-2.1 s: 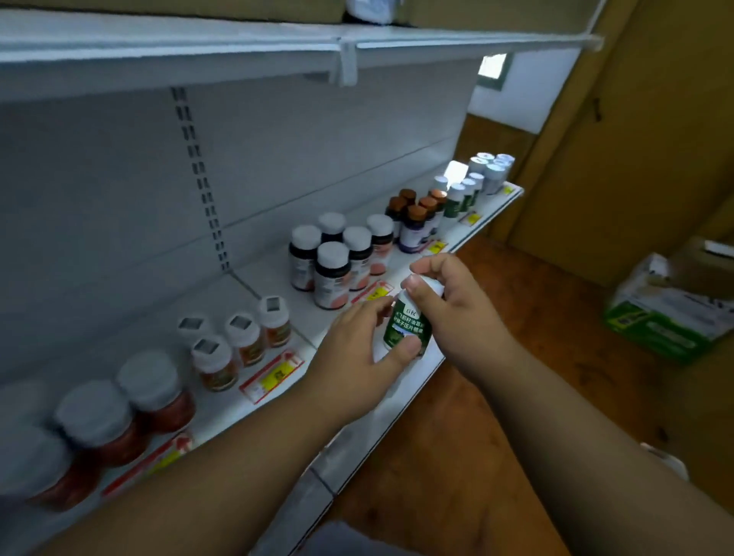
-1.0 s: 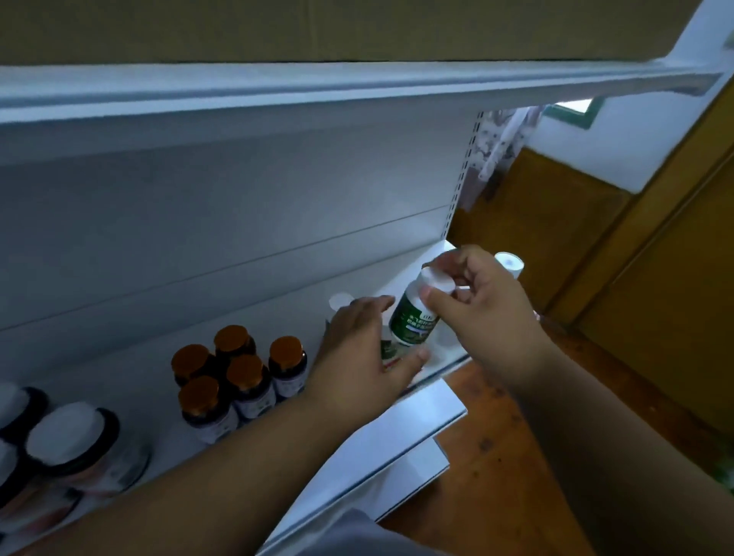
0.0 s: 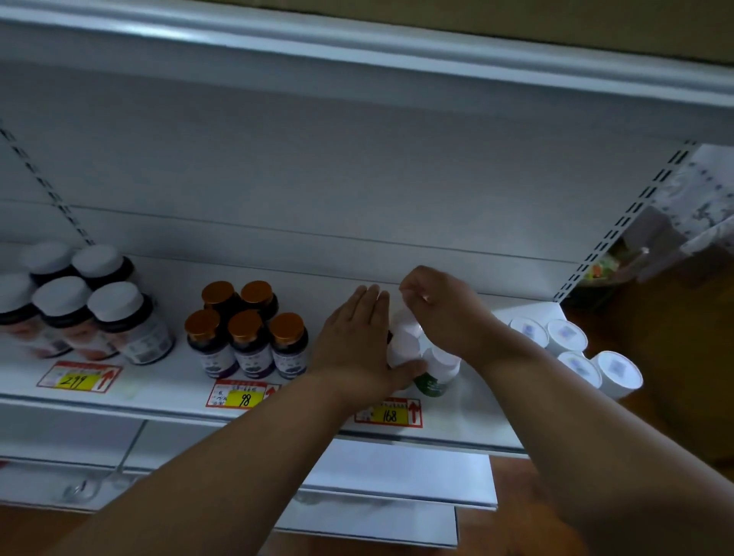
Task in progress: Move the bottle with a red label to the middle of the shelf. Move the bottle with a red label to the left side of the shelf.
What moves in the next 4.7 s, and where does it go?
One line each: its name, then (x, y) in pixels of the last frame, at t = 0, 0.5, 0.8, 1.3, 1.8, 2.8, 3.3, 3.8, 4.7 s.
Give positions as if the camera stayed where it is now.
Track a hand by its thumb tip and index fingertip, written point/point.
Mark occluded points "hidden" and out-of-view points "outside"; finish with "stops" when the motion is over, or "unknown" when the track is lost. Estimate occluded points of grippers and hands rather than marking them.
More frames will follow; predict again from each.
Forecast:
left hand: (426, 355)/(382, 281) (57, 416)/(37, 349) outside outside outside outside outside outside outside
right hand: (408, 290)/(402, 294) (42, 319)/(46, 322) outside outside outside outside outside outside outside

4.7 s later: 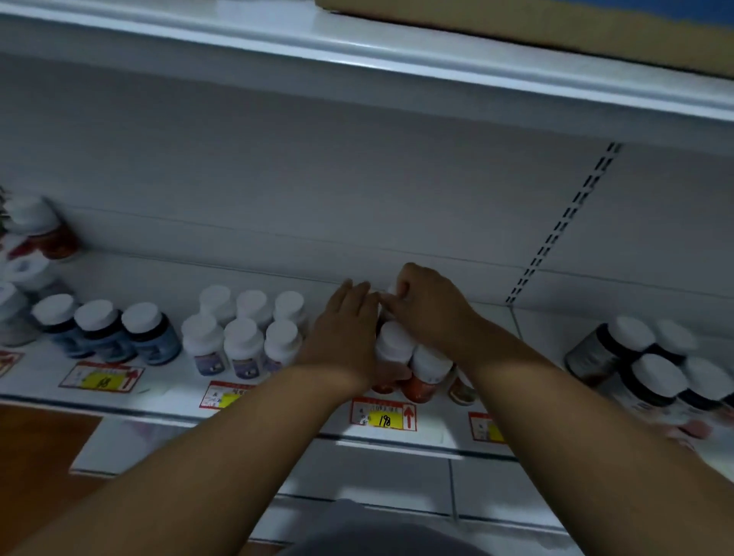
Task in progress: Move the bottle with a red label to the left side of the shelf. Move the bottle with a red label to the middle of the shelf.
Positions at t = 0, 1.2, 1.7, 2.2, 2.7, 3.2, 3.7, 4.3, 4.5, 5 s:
white bottle with red label: (42, 228) (42, 228) (48, 229) (80, 237) (53, 269) (323, 392) (460, 288) (422, 316) (423, 315) (415, 311)
left hand: (410, 364)/(377, 281) (12, 352)/outside outside outside outside (209, 507)/(248, 414) (366, 368)/(368, 317) (410, 369)/(395, 288) (405, 364)/(393, 291) (397, 374)/(394, 291)
right hand: (381, 296)/(404, 299) (16, 247)/(28, 257) outside (11, 225)/(22, 202) outside (230, 384)/(243, 349) (448, 277)/(468, 253) (410, 319)/(426, 291) (414, 312)/(420, 295) (398, 305)/(412, 287)

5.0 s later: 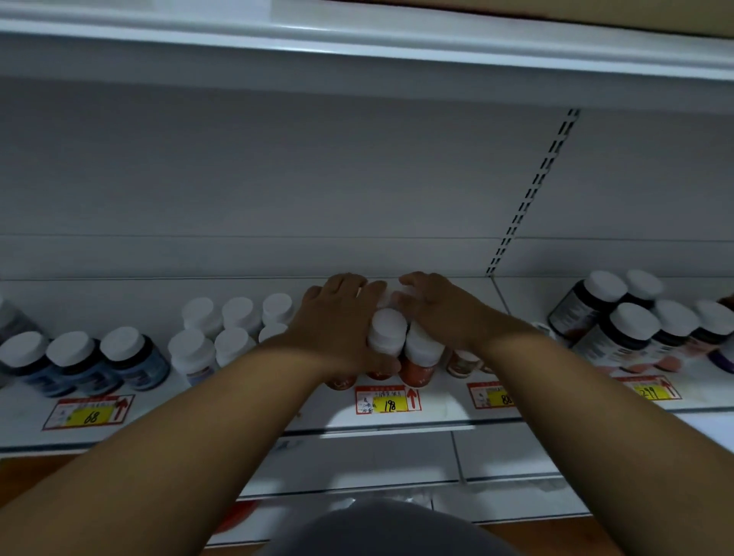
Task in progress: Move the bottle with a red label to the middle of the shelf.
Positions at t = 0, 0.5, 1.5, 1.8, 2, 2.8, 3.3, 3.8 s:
left hand: (398, 359)/(383, 278) (359, 367)/(372, 277) (364, 300)/(341, 267) (389, 359)/(362, 263) (379, 368)/(364, 276) (376, 356)/(357, 272) (398, 358)/(379, 268) (393, 355)/(376, 268)
right hand: (390, 291)/(399, 271) (418, 366)/(395, 278) (404, 296)/(413, 274) (369, 269)/(374, 243) (364, 281)/(365, 264) (370, 297)/(359, 285) (423, 370)/(382, 283) (418, 353)/(410, 268)

